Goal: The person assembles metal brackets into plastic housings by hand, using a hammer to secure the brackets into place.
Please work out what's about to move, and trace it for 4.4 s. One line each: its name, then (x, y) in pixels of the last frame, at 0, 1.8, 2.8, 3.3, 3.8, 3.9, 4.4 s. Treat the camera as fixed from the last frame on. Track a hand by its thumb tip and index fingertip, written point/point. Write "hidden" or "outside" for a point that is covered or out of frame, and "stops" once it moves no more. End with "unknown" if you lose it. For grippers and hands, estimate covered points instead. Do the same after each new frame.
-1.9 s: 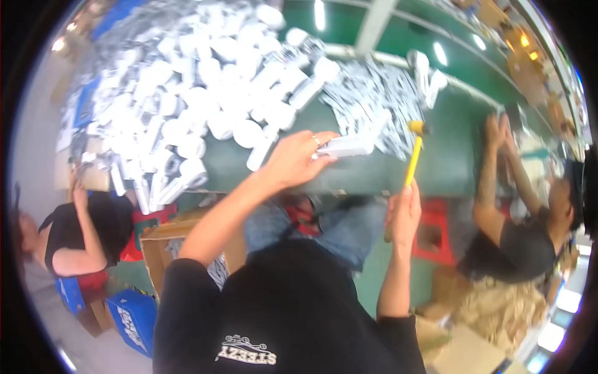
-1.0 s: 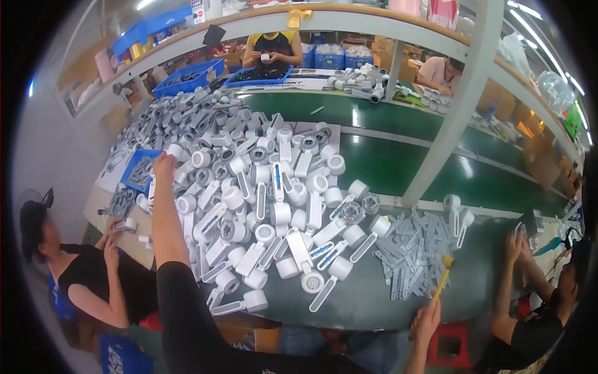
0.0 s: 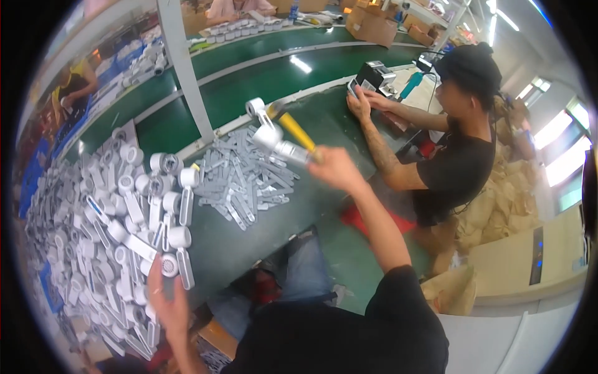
yellow-handled mallet: (297, 133) (299, 187) (262, 221) (275, 209) (301, 237) (301, 246) (317, 251)
white plastic fan housing: (281, 145) (256, 246) (248, 246) (249, 243) stops
flat gray bracket: hidden (275, 217) (260, 243) (260, 240) (264, 241) stops
left hand: (174, 279)/(156, 259) (257, 214)/(257, 214) (253, 252)/(248, 243) (251, 250)/(248, 242) (251, 249)/(259, 242) stops
right hand: (309, 166)/(313, 160) (291, 213)/(288, 207) (272, 240)/(271, 237) (271, 236)/(269, 234) (308, 259)/(304, 239) (313, 271)/(310, 248) (317, 281)/(314, 256)

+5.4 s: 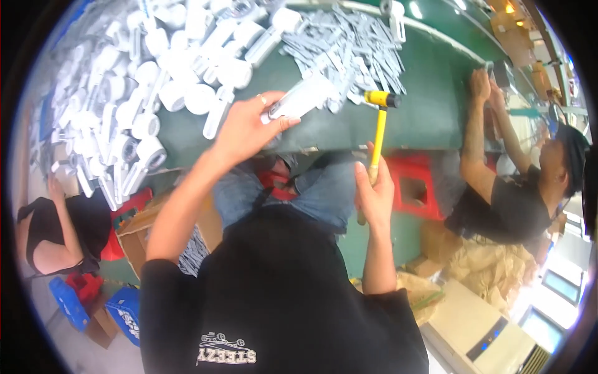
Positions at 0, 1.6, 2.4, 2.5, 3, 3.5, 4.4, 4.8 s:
yellow-handled mallet: (378, 140) (444, 50) (409, 144) (409, 147) (406, 137) (391, 112) (349, 111) (353, 115)
white plastic fan housing: (395, 19) (415, 36) (292, 130) (292, 130) (292, 130) (296, 128) (303, 130) (307, 129)
flat gray bracket: hidden hidden hidden (319, 69) (328, 88) (336, 123) (316, 130) (325, 132)
left hand: (288, 118)/(288, 101) (69, 83)/(60, 74) (336, 105)/(326, 92) (333, 101)/(324, 90) (321, 84)/(318, 89) (300, 129)/(300, 103) (303, 138)/(299, 127) (301, 135)/(319, 127)
right hand: (357, 164)/(367, 148) (428, 67)/(433, 70) (382, 158)/(385, 145) (384, 163)/(386, 151) (379, 158)/(381, 143) (357, 130)/(355, 128) (330, 130)/(326, 127) (341, 139)/(338, 130)

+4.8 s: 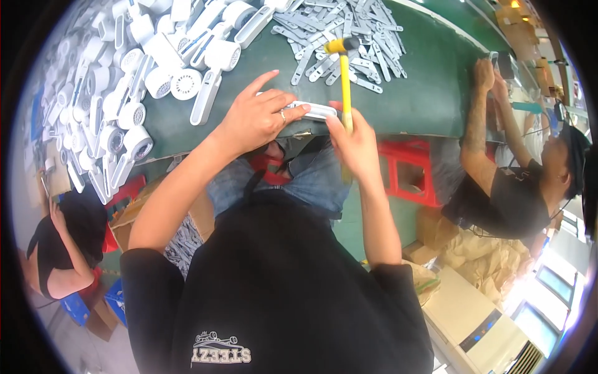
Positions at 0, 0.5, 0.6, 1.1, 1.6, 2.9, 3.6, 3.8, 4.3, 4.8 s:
yellow-handled mallet: (346, 93) (346, 150) (359, 149) (322, 143) (365, 134) (291, 119) (310, 102) (320, 96) (341, 84) (334, 99)
white plastic fan housing: (297, 108) (294, 107) (294, 106) (288, 105) (289, 108) (256, 92) (267, 92) (282, 93) (312, 101) (317, 101)
flat gray bracket: (315, 111) (313, 109) (314, 110) (308, 108) (315, 113) (248, 104) hidden hidden hidden hidden
left hand: (289, 114)/(308, 106) (293, 113)/(307, 106) (293, 113)/(306, 107) (291, 112)/(295, 59) (286, 113)/(311, 101) (241, 125)/(243, 108) (272, 123)/(268, 117) (291, 129)/(295, 129) (306, 121)/(309, 104) (317, 113)/(317, 103)
right hand: (332, 118)/(329, 109) (346, 185)/(354, 158) (346, 184)/(356, 156) (332, 184)/(338, 153) (362, 172)/(360, 147) (304, 153)/(304, 123) (290, 139)/(300, 125) (316, 124)/(318, 108) (337, 116)/(338, 95) (338, 122)/(332, 106)

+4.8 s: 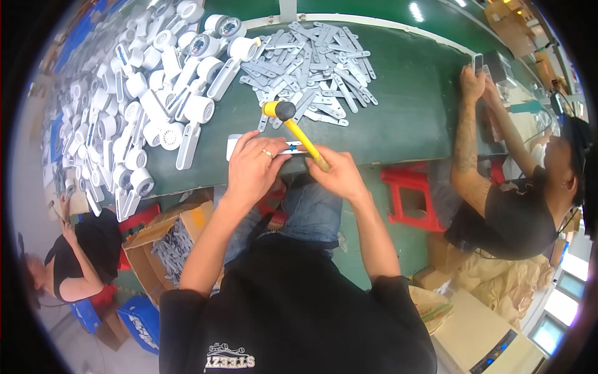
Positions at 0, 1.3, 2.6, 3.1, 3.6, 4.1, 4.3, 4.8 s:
yellow-handled mallet: (305, 140) (362, 100) (434, 80) (308, 189) (311, 119) (295, 125) (306, 121) (320, 124)
white plastic fan housing: (276, 148) (249, 158) (249, 158) (249, 158) (264, 149) (259, 148) (262, 148) (266, 148)
flat gray bracket: hidden hidden hidden (282, 211) (286, 146) (281, 149) (286, 150) (286, 150)
left hand: (286, 156)/(284, 147) (171, 261)/(167, 260) (213, 290)/(214, 291) (262, 216)/(264, 208) (268, 155)/(267, 136) (272, 156)/(271, 144) stops
right hand: (310, 162)/(302, 147) (341, 129)/(340, 117) (391, 95)/(389, 89) (292, 215)/(292, 200) (299, 148)/(299, 142) (296, 152)/(299, 148) (299, 150)/(304, 143) (303, 146)/(303, 148)

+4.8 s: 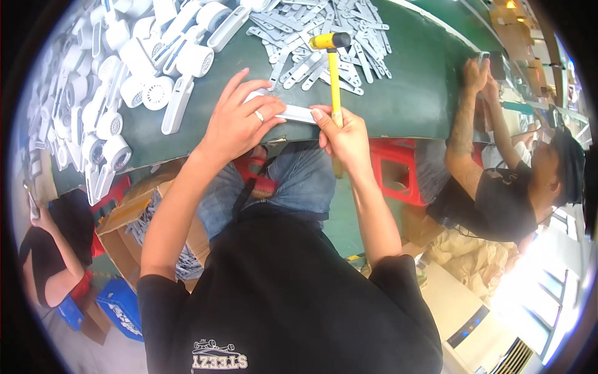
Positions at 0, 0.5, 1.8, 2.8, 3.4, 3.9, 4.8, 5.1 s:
yellow-handled mallet: (335, 89) (355, 114) (344, 145) (273, 122) (257, 142) (317, 85) (378, 86) (378, 97)
white plastic fan housing: (280, 108) (284, 108) (276, 116) (240, 97) (243, 102) (244, 96) hidden hidden
flat gray bracket: (296, 113) (303, 113) (283, 127) (229, 113) (226, 126) (232, 114) hidden hidden
left hand: (281, 119)/(286, 108) (287, 116)/(301, 111) (261, 111)/(280, 107) (229, 134)/(230, 120) (234, 132)/(184, 106) (229, 132)/(223, 113) unknown
right hand: (314, 111)/(311, 112) (348, 144)/(349, 123) (342, 180)/(342, 157) (287, 162)/(286, 133) (277, 182)/(269, 151) (320, 128)/(316, 104) (370, 107)/(365, 95) (365, 101)/(360, 95)

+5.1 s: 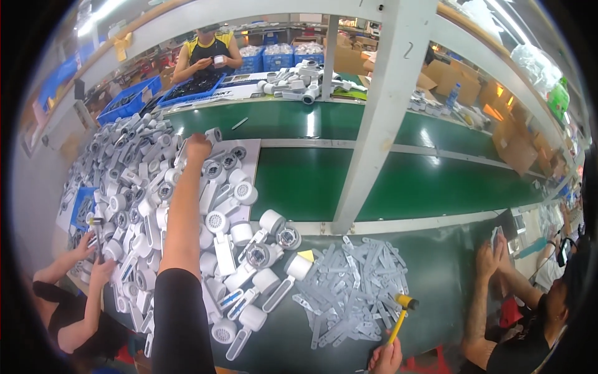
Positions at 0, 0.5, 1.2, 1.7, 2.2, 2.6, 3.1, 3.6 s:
yellow-handled mallet: (397, 325) (402, 325) (405, 316) (416, 307) (411, 302) (415, 302) (418, 301) (420, 297)
white plastic fan housing: (209, 138) (224, 138) hidden hidden hidden hidden hidden hidden
left hand: (203, 140)/(202, 139) (198, 122)/(190, 115) outside outside outside outside outside outside
right hand: (385, 333)/(383, 325) (392, 344)/(389, 334) (391, 328)/(400, 311) (401, 316)/(404, 304) (403, 312)/(404, 301) (401, 313)/(404, 300) (402, 310)/(404, 299) (406, 309)/(408, 298)

